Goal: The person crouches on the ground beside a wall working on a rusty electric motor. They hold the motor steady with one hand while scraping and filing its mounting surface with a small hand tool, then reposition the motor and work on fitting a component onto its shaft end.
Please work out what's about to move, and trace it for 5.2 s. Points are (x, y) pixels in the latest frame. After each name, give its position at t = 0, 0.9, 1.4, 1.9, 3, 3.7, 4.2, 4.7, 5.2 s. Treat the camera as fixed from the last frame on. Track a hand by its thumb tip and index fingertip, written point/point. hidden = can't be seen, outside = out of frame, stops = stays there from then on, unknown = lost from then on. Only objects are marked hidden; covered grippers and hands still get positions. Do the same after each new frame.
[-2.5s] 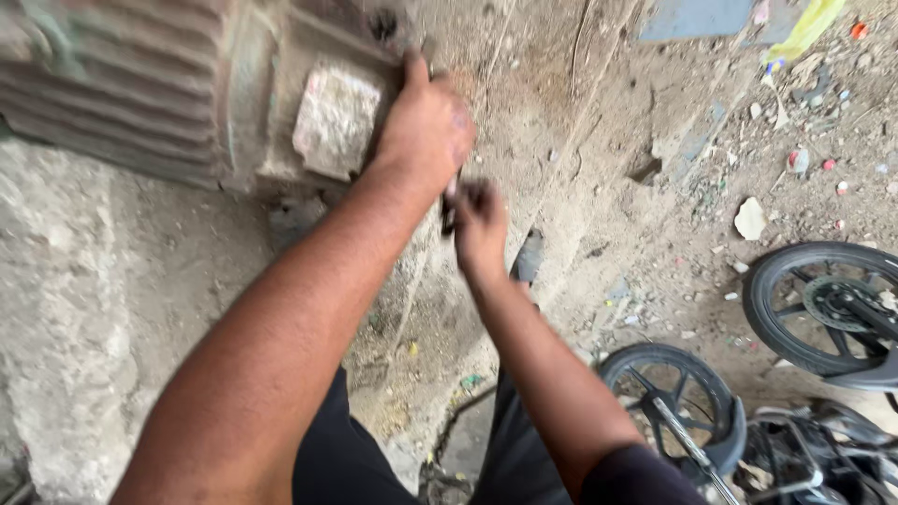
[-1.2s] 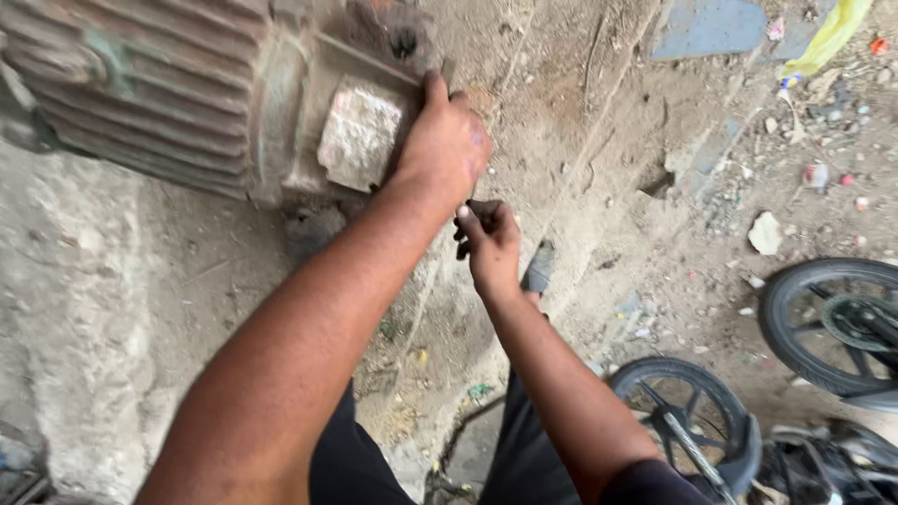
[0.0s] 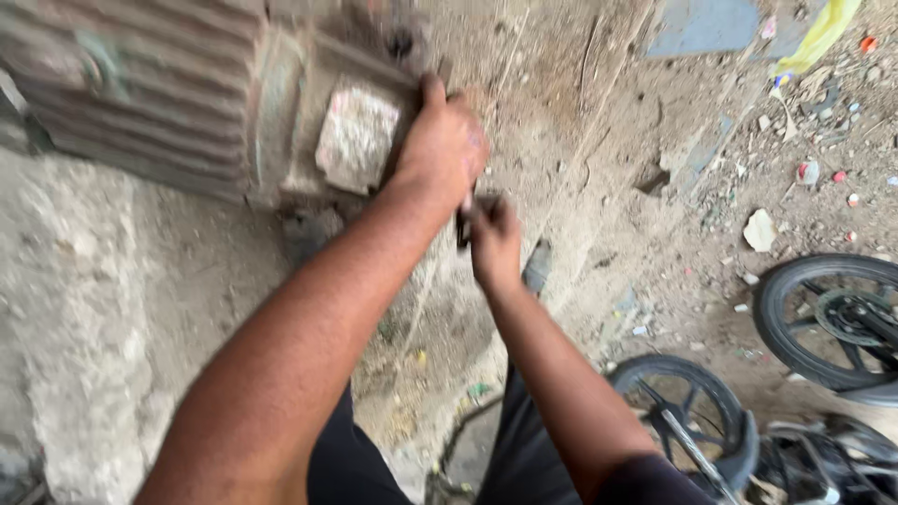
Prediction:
small flat dark metal file: (464, 219) (466, 211) (462, 213) (461, 217) (461, 211) (465, 195) (490, 262) (499, 226) (484, 214)
left hand: (453, 169)/(457, 145) (465, 156)/(457, 142) (453, 163)/(453, 146) (462, 154)/(452, 144) (455, 155)/(447, 142) (458, 156)/(450, 148) (442, 164)/(443, 140) (435, 166)/(443, 134) (447, 150)/(439, 136)
right hand: (469, 194)/(477, 204) (466, 192)/(468, 197) (461, 189)/(469, 197) (459, 193)/(468, 197) (463, 191)/(466, 197) (461, 194)/(467, 202) (487, 271)/(490, 275) (499, 235)/(497, 236) (482, 226)/(482, 228)

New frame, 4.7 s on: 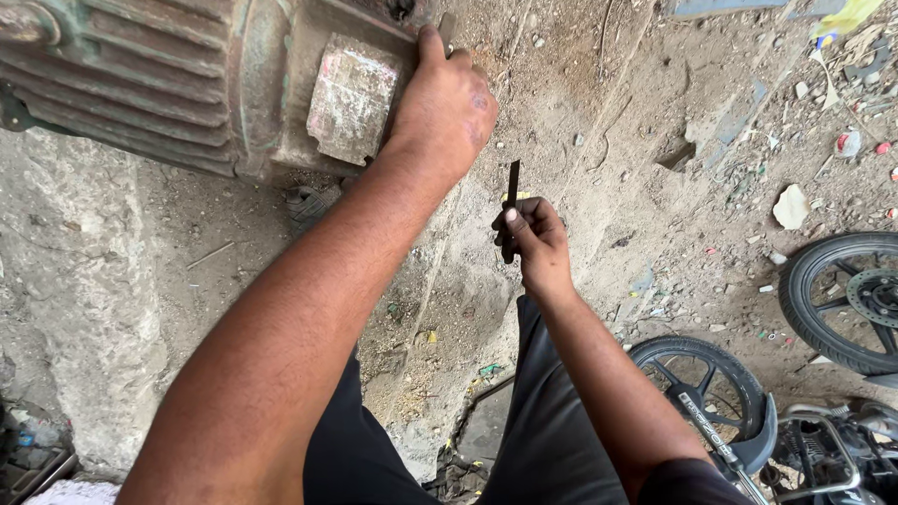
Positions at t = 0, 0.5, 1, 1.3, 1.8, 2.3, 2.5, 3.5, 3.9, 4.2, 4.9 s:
small flat dark metal file: (512, 203) (496, 190) (484, 171) (477, 171) (473, 177) (499, 218) (499, 218) (479, 189) (468, 177) (470, 173) (458, 186)
left hand: (442, 140)/(451, 104) (455, 121)/(447, 106) (464, 119)/(454, 110) (463, 121)/(455, 109) (457, 123)/(452, 110) (456, 129)/(452, 112) (451, 140)/(449, 114) (441, 130)/(440, 114) (447, 139)/(444, 115) (453, 138)/(447, 109) (452, 134)/(448, 118)
right hand: (512, 213)/(510, 215) (493, 204)/(494, 206) (481, 185)/(484, 186) (472, 183)/(476, 182) (467, 186)/(472, 185) (489, 233)/(496, 228) (493, 232)/(498, 228) (471, 205)/(478, 199) (461, 186)/(469, 182) (463, 181)/(471, 177) (452, 187)/(465, 186)

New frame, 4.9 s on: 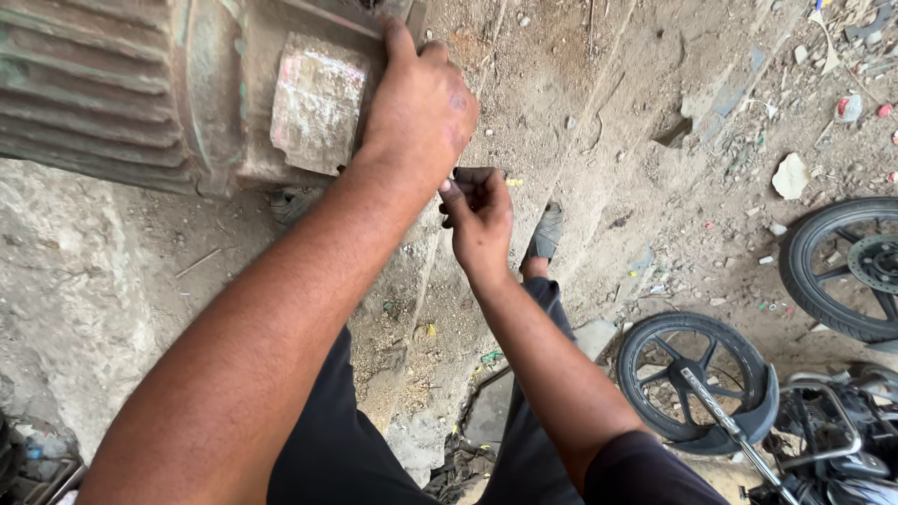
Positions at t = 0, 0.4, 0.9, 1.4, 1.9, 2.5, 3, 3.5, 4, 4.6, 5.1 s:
small flat dark metal file: (452, 178) (457, 169) (456, 193) (453, 176) (448, 188) (449, 179) (447, 176) (438, 192) (445, 180) (444, 182) (452, 175)
left hand: (442, 125)/(437, 108) (437, 131)/(429, 121) (423, 130)/(420, 112) (435, 139)/(426, 116) (430, 127)/(422, 110) (430, 117)/(427, 105) (427, 127)/(423, 106) (420, 136)/(414, 114) (423, 127)/(412, 116) (431, 121)/(422, 114) (429, 120)/(419, 113)
right hand: (445, 181)/(459, 178) (449, 181)/(459, 182) (446, 207)/(455, 201) (446, 181)/(457, 180) (438, 196)/(452, 190) (437, 187)/(451, 181) (440, 187)/(453, 186) (432, 204)/(444, 202) (436, 193)/(451, 185) (435, 193)/(448, 185) (442, 184)/(452, 179)

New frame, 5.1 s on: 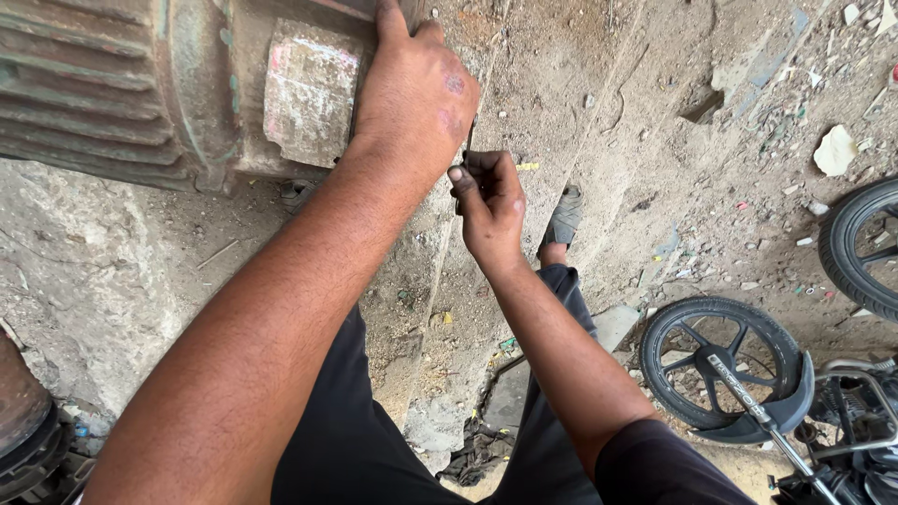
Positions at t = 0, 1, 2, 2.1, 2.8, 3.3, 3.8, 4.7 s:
small flat dark metal file: (466, 160) (459, 144) (461, 132) (454, 160) (453, 135) (453, 123) (449, 125) (452, 200)
left hand: (440, 102)/(429, 95) (434, 115)/(417, 103) (433, 109)/(421, 102) (441, 98)/(429, 96) (436, 98)/(429, 97) (430, 99)/(420, 96) (426, 90)/(420, 90) (426, 93)/(419, 86)
right hand: (456, 169)/(467, 164) (452, 160)/(464, 158) (458, 152)/(464, 155) (451, 149)/(468, 157) (449, 146)/(459, 151) (448, 139)/(458, 143) (445, 140)/(456, 146) (442, 190)/(452, 193)

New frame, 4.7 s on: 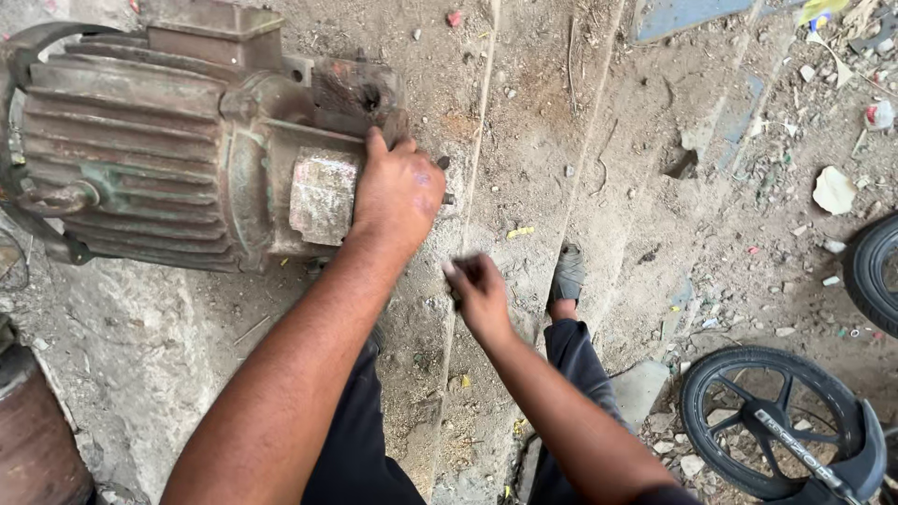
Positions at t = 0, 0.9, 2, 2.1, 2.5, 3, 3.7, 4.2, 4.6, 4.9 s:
small flat dark metal file: (455, 274) (439, 223) (441, 213) (440, 228) (438, 215) (440, 212) (448, 263) (444, 233) (448, 228) (460, 254)
left hand: (421, 191)/(416, 186) (418, 206)/(410, 192) (419, 197)/(415, 190) (419, 197)/(415, 189) (419, 189)/(416, 182) (416, 192)/(411, 181) (414, 191)/(406, 182) (419, 194)/(409, 191) (417, 191)/(406, 189) (410, 201)/(398, 188)
right hand: (445, 265)/(455, 267) (432, 229)/(445, 233) (437, 226)/(449, 232) (436, 227)/(447, 233) (434, 227)/(445, 231) (437, 227)/(448, 229) (441, 263)/(453, 268) (436, 239)/(449, 237) (438, 234)/(451, 234) (459, 266)/(465, 268)

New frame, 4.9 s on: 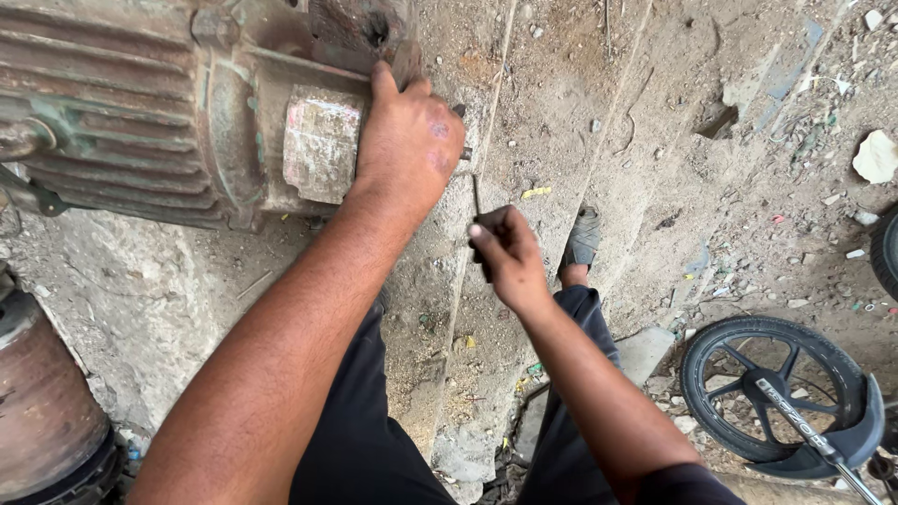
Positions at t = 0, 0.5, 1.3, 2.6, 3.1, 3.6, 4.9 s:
small flat dark metal file: (477, 216) (485, 194) (486, 205) (496, 196) (501, 187) (495, 223) (484, 186)
left hand: (425, 154)/(412, 138) (441, 138)/(429, 142) (469, 156)/(463, 139) (459, 139)/(449, 130) (440, 147)/(438, 135) (455, 141)/(447, 136) (445, 135)/(438, 127)
right hand: (476, 229)/(482, 231) (478, 214)/(487, 210) (485, 193)/(493, 195) (500, 197)/(505, 194) (501, 209)/(505, 208) (494, 222)/(500, 216) (487, 186)/(489, 184)

